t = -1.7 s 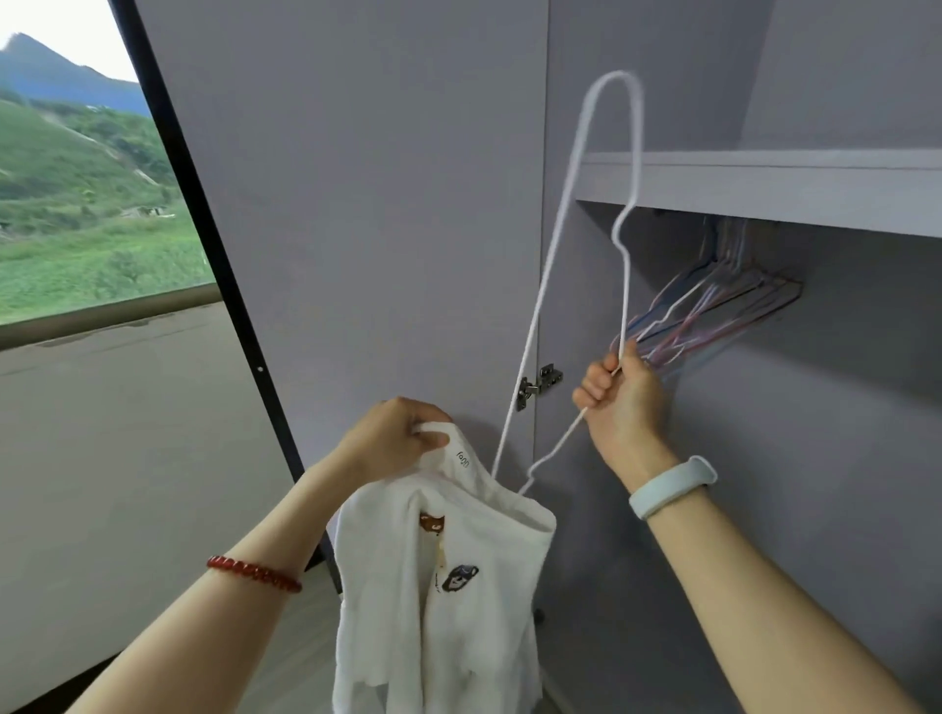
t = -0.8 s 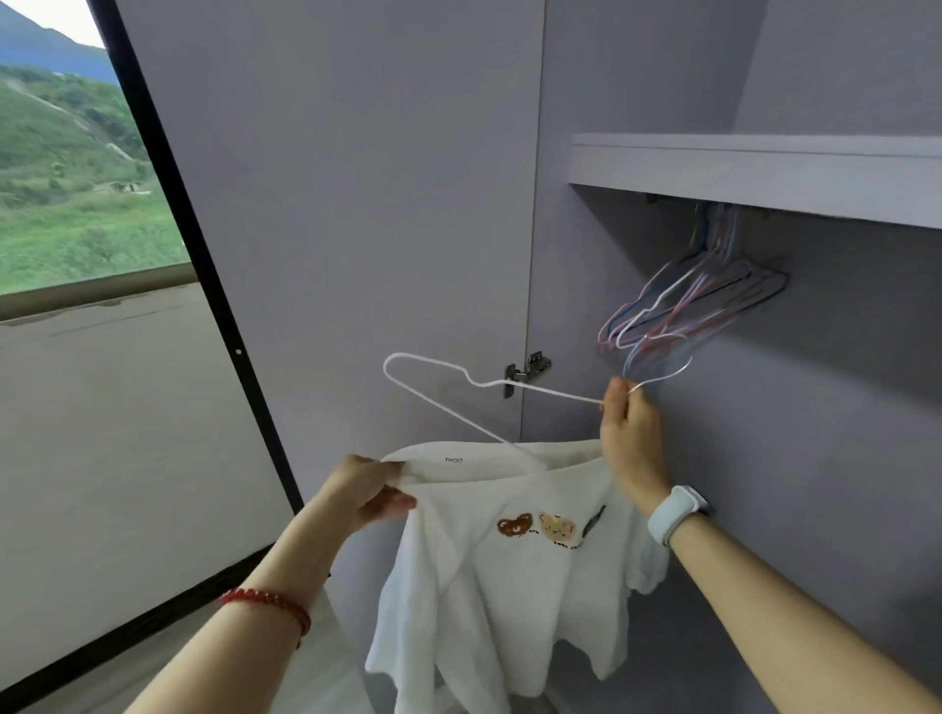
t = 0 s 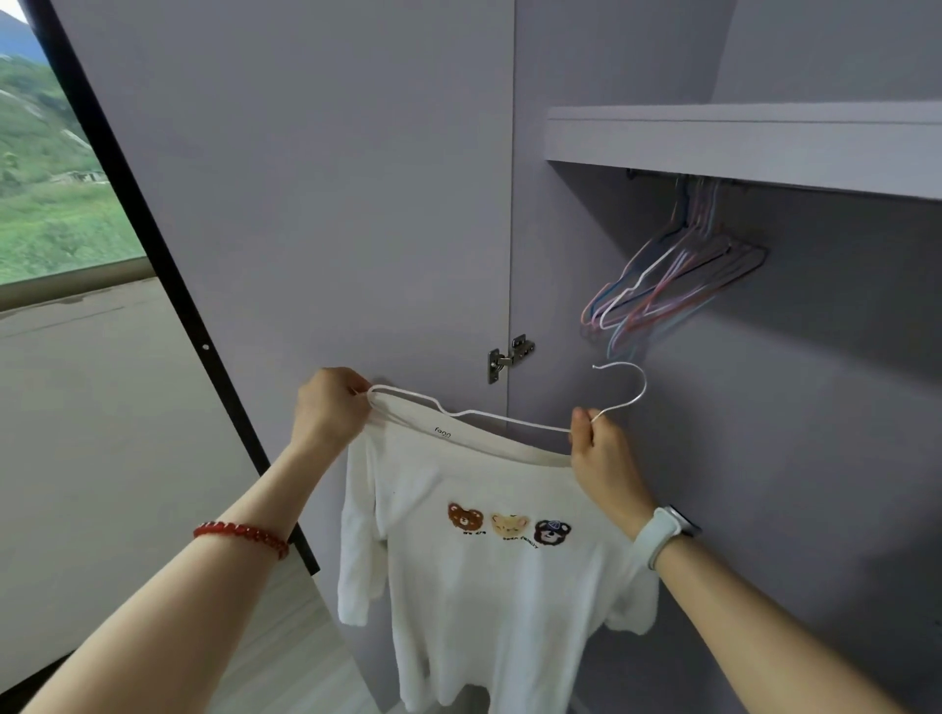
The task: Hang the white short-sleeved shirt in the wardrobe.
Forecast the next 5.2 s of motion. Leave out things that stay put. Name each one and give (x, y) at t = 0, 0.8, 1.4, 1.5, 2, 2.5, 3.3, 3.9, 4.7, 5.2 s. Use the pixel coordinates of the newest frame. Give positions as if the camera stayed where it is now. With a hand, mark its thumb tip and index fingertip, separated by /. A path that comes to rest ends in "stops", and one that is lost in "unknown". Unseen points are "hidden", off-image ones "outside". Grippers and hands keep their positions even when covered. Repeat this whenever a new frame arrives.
white shirt with bear print: (493, 556) (520, 553) (590, 585) (589, 584) (563, 599) (526, 608) (475, 561) (673, 579) outside outside
white wire hanger: (559, 431) (581, 412) (615, 442) (616, 440) (607, 455) (538, 441) (517, 415) (713, 392) outside outside
left hand: (351, 398)/(374, 397) (404, 469)/(386, 420) (466, 445)/(464, 441) (477, 455)/(474, 469) (496, 467)/(506, 449) (467, 450)/(476, 454) (445, 420)/(447, 433) (639, 381)/(649, 369) outside outside
right hand: (575, 410)/(580, 443) (594, 378)/(591, 405) (618, 412)/(625, 442) (618, 408)/(626, 438) (610, 419)/(615, 447) (703, 477)/(685, 434) (674, 465)/(667, 421) (883, 521)/(872, 530) outside outside

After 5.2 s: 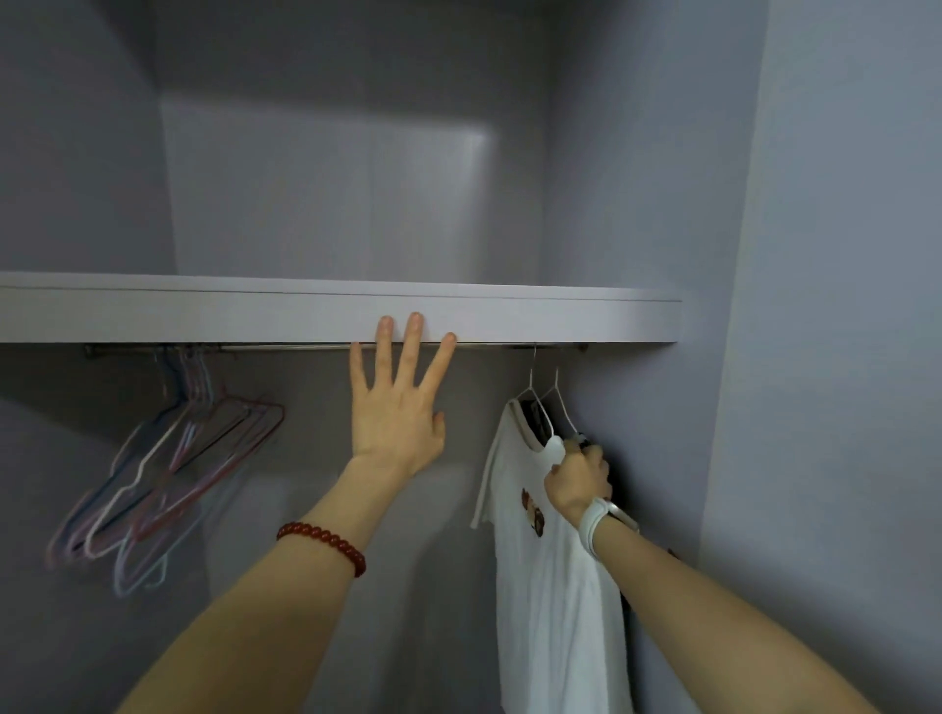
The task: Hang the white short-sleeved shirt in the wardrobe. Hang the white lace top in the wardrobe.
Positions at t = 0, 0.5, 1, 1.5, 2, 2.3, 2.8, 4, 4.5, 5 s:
white shirt with bear print: (552, 581) (525, 555) stops
left hand: (445, 405)/(446, 324) outside unknown
right hand: (558, 470)/(565, 446) (355, 705)/(337, 683) unknown

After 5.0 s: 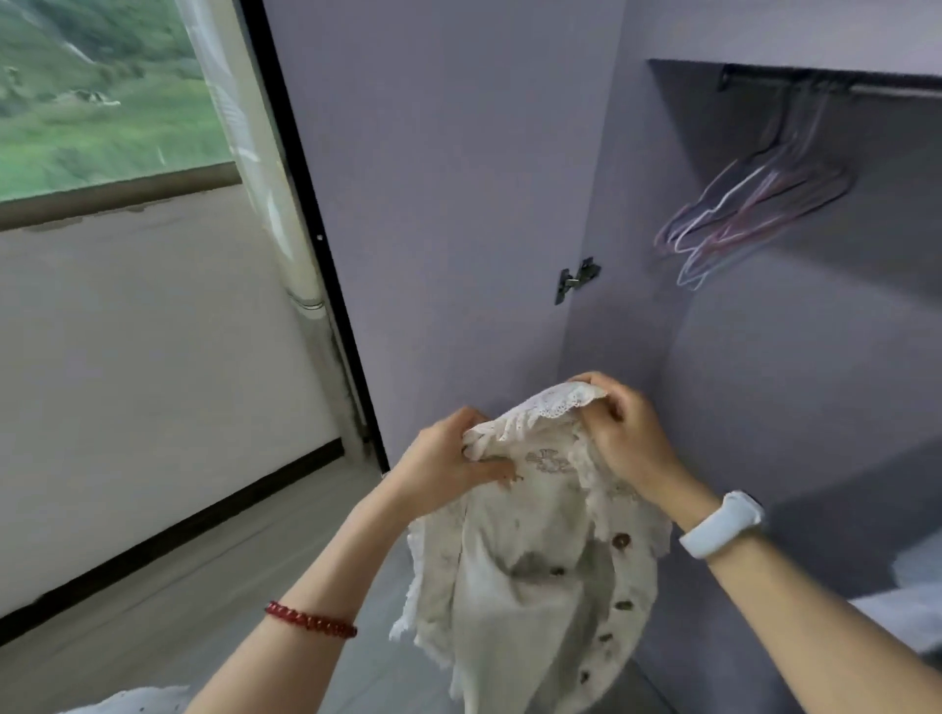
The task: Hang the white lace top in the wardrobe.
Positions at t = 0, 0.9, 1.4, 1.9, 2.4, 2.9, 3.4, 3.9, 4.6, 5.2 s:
white lace top: (530, 552) (665, 403) (599, 384) (592, 359) (598, 406) (596, 431) (607, 397) (596, 445) (573, 422) (594, 437)
coral pink hanger: (765, 206) (765, 206) (775, 191) (797, 186) (853, 350) (745, 427) (729, 399) (722, 409) (668, 450) (619, 432)
left hand: (512, 464)/(493, 441) (650, 334)/(656, 306) (631, 262)/(618, 278) (608, 260)/(600, 280) (612, 306)/(632, 312) (610, 343)/(645, 305) (642, 323)/(698, 285) (629, 338)/(692, 321) (605, 347)/(615, 361) (516, 365)/(591, 340)
right hand: (563, 386)/(553, 399) (851, 348)/(821, 333) (735, 230)/(723, 231) (756, 225)/(755, 217) (781, 364)/(814, 347) (821, 439)/(829, 460) (744, 383)/(756, 404) (726, 385)/(738, 407) (602, 388)/(614, 398) (619, 356)/(628, 364)

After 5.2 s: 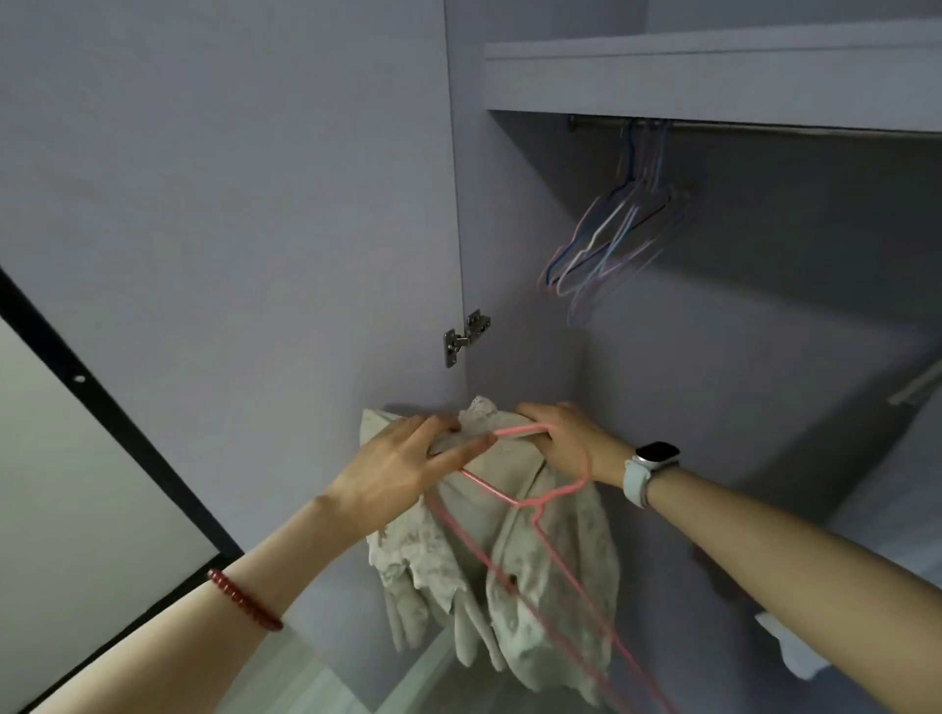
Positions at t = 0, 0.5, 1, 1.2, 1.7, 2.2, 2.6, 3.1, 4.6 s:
white lace top: (500, 545) (502, 539) (510, 512) (522, 514) (517, 510) (535, 513) (584, 534) (522, 508) (646, 502)
coral pink hanger: (523, 545) (548, 464) (541, 436) (542, 418) (556, 394) (559, 408) (575, 405) (547, 385) (697, 382)
left hand: (403, 464)/(479, 427) (407, 465)/(478, 402) (448, 406)/(496, 362) (443, 398)/(481, 353) (493, 381)/(481, 358) (482, 365)/(492, 372) (516, 392)/(504, 394) (495, 367)/(505, 351) (576, 350)/(577, 349)
right hand: (515, 432)/(525, 441) (636, 415)/(631, 406) (673, 418)/(672, 403) (639, 434)/(656, 415) (607, 443)/(624, 457) (577, 369)/(576, 378) (591, 364)/(589, 373) (655, 400)/(655, 407) (880, 457)/(872, 477)

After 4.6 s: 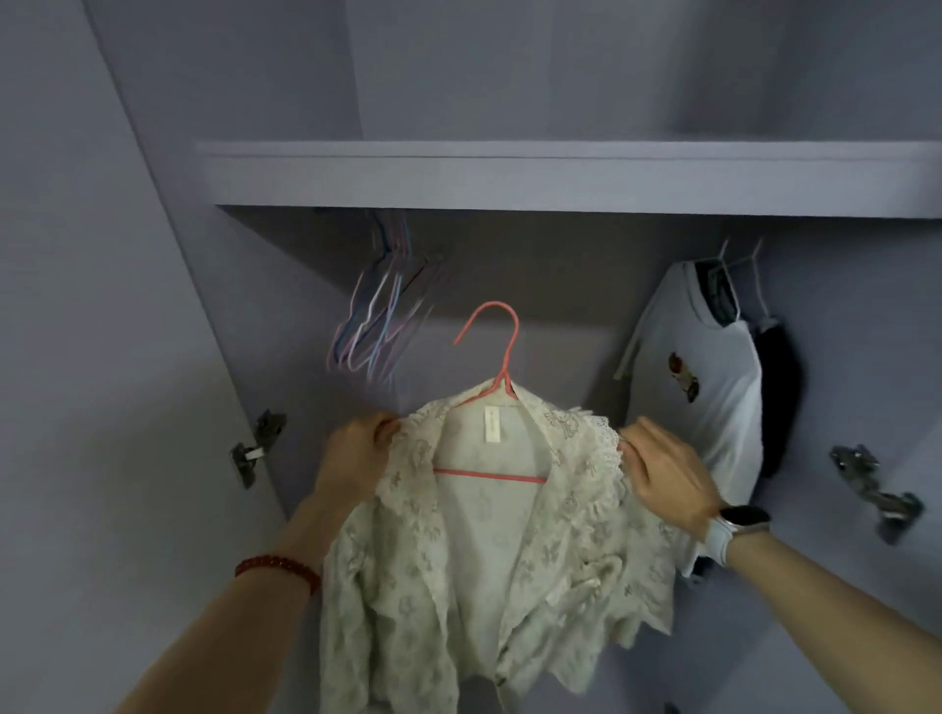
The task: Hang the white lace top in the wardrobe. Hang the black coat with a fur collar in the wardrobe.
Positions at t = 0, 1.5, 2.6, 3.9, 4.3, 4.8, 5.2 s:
white lace top: (493, 545) (665, 405) hidden hidden hidden hidden hidden
coral pink hanger: (497, 420) (705, 250) hidden hidden hidden hidden hidden
left hand: (389, 423)/(389, 421) (578, 299)/(598, 223) unknown
right hand: (627, 437)/(628, 452) (713, 352)/(728, 317) outside unknown

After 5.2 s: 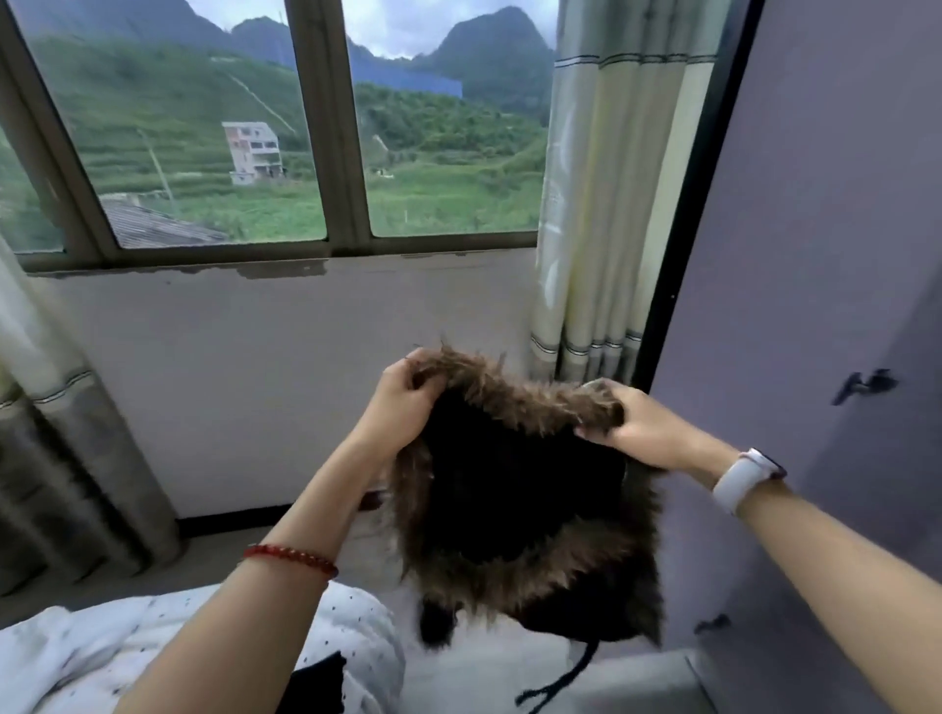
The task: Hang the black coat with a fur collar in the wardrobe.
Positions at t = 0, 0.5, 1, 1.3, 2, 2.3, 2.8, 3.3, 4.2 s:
black coat with fur collar: (523, 501) (704, 528) (918, 499) (924, 456) (919, 421) (927, 429) (921, 442) (931, 471) (886, 540)
left hand: (443, 378)/(458, 367) (640, 435)/(652, 426) (906, 424)/(919, 415) (941, 358)/outside (929, 346)/(932, 337) (936, 356)/(936, 346) outside/(941, 352) outside/(938, 375) (933, 457)/(922, 451)
right hand: (575, 432)/(558, 395) (814, 424)/(793, 420) outside outside outside outside outside outside outside

